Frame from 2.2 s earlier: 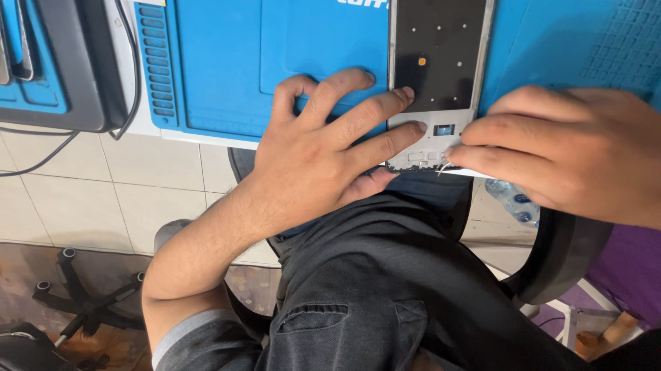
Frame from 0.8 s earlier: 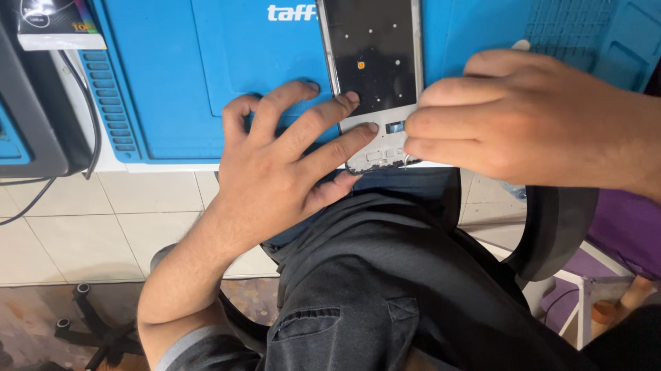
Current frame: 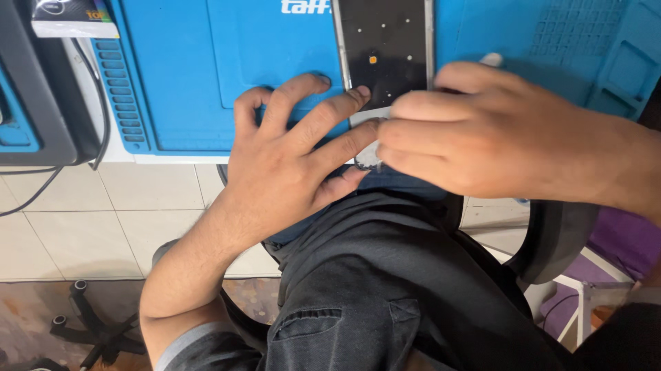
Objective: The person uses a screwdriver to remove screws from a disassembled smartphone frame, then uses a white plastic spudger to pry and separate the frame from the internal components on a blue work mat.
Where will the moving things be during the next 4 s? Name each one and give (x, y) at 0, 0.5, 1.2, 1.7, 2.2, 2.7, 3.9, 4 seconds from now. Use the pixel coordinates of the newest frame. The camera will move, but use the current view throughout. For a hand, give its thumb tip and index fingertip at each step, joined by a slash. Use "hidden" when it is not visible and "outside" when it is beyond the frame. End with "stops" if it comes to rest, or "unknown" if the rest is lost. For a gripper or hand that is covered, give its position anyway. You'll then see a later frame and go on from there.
curved metal tweezers: (391, 161) (375, 165) (419, 165) (446, 171) (416, 167) (425, 169) (513, 156) (491, 169)
left hand: (366, 170)/(376, 125) (365, 176)/(374, 128) (362, 175)/(372, 127) (361, 175)/(372, 127) (357, 173)/(369, 128) (360, 173)/(372, 129) (399, 189)/(394, 136) (416, 190)/(412, 144)
right hand: (434, 153)/(405, 141) (408, 160)/(391, 149) (437, 177)/(417, 162) (461, 175)/(439, 160) (449, 187)/(432, 170) (457, 187)/(446, 174) (505, 152)/(510, 157) (500, 157)/(504, 166)

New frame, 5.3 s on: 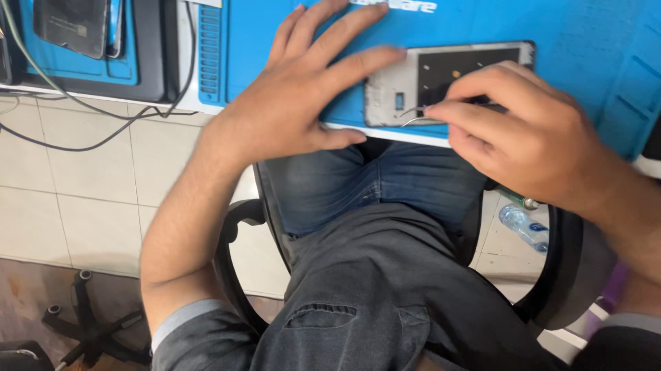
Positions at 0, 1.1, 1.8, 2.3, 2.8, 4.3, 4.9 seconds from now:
silver and black smartphone frame: (447, 83) (450, 89) (451, 92) (453, 94) stops
curved metal tweezers: (423, 113) (392, 114) (393, 136) (401, 139) (397, 140) (402, 152) (402, 154)
left hand: (359, 145)/(403, 53) (363, 167)/(389, 106) stops
right hand: (455, 123)/(443, 111) (416, 126)/(403, 107) (429, 149)/(399, 127) (440, 152)/(404, 135) (431, 146)/(399, 130) (423, 162)/(409, 147) (422, 171)/(409, 152)

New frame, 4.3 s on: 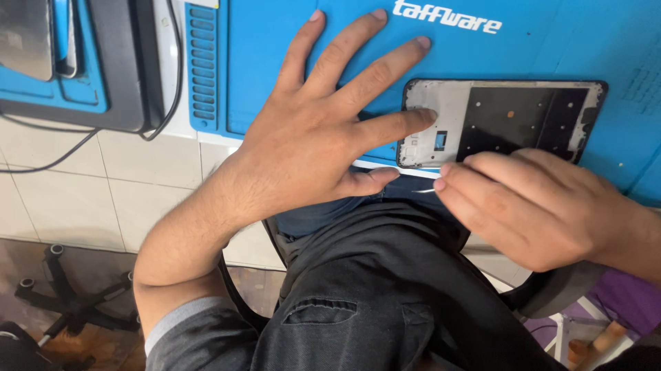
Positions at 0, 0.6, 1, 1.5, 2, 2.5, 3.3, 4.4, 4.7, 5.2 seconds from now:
curved metal tweezers: (435, 180) (435, 183) (429, 178) (429, 170) (428, 167) (469, 162) (454, 153) (534, 159) (478, 151) (438, 169)
left hand: (383, 187)/(423, 129) (387, 187)/(422, 128) (387, 186)/(424, 129) (385, 190)/(426, 131) (389, 185)/(423, 131) (393, 175)/(424, 130) (397, 165)/(427, 117) (415, 170)/(422, 110) (410, 167)/(419, 110) (403, 167)/(423, 111)
right hand: (458, 194)/(445, 177) (456, 205)/(444, 182) (454, 188)/(441, 178) (481, 187)/(449, 166) (484, 171)/(450, 156) (516, 176)/(474, 153) (499, 166)/(468, 147) (555, 165)/(531, 151) (513, 166)/(502, 148) (465, 191)/(451, 170)

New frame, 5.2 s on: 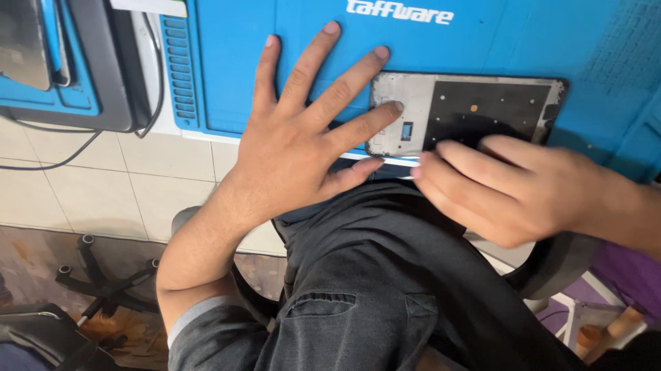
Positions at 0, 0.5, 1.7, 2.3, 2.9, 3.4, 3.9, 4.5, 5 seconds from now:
curved metal tweezers: (412, 167) (421, 169) (396, 165) (391, 162) (439, 167) (451, 171) (421, 161) (406, 159) (438, 161)
left hand: (383, 165)/(397, 112) (368, 171)/(395, 116) (360, 169)/(401, 122) (362, 173)/(404, 119) (374, 174)/(402, 117) (393, 165)/(399, 113) (385, 167)/(396, 117) stops
right hand: (438, 187)/(424, 167) (427, 188)/(409, 167) (412, 178)/(404, 162) (412, 177)/(403, 160) (476, 186)/(452, 167) (468, 196)/(455, 177) (452, 170)/(424, 159) (430, 175)/(417, 157) (472, 181)/(450, 160)

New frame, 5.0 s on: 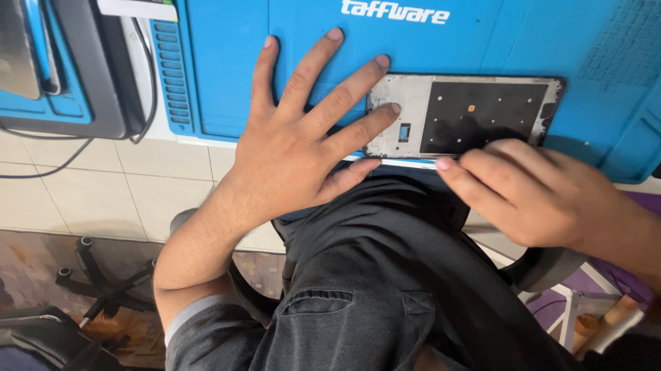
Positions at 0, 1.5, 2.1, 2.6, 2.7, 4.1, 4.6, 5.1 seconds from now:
silver and black smartphone frame: (461, 116) (450, 118) (449, 118) (452, 116) (449, 118) (443, 115) stops
curved metal tweezers: (434, 162) (389, 160) (405, 163) (448, 164) (490, 168) (502, 161) (499, 161) (452, 157)
left hand: (379, 167)/(388, 118) (380, 163)/(382, 114) (379, 162)/(380, 115) (378, 161)/(380, 113) (377, 162)/(379, 114) (371, 154)/(374, 108) stops
right hand: (469, 181)/(446, 160) (426, 183)/(403, 163) (450, 180)/(430, 164) (480, 180)/(462, 163) (502, 183)/(486, 166) (516, 181)/(507, 167) (514, 180)/(508, 164) (488, 177)/(463, 160)

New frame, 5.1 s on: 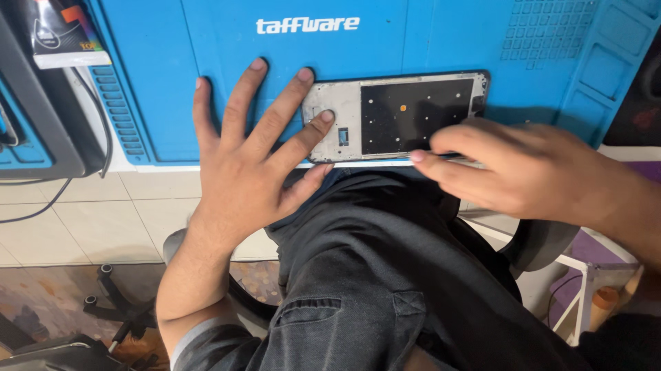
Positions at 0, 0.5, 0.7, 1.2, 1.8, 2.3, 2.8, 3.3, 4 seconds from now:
curved metal tweezers: (411, 157) (431, 160) (369, 159) (385, 158) (390, 153) (392, 154) (375, 153) (393, 150) (476, 147)
right hand: (449, 173)/(420, 159) (455, 179)/(430, 148) (407, 169)/(391, 147) (410, 178)/(399, 147) (421, 162)/(398, 144) (431, 164)/(411, 139) (431, 156)/(415, 141) (447, 156)/(434, 135) (488, 160)/(464, 140)

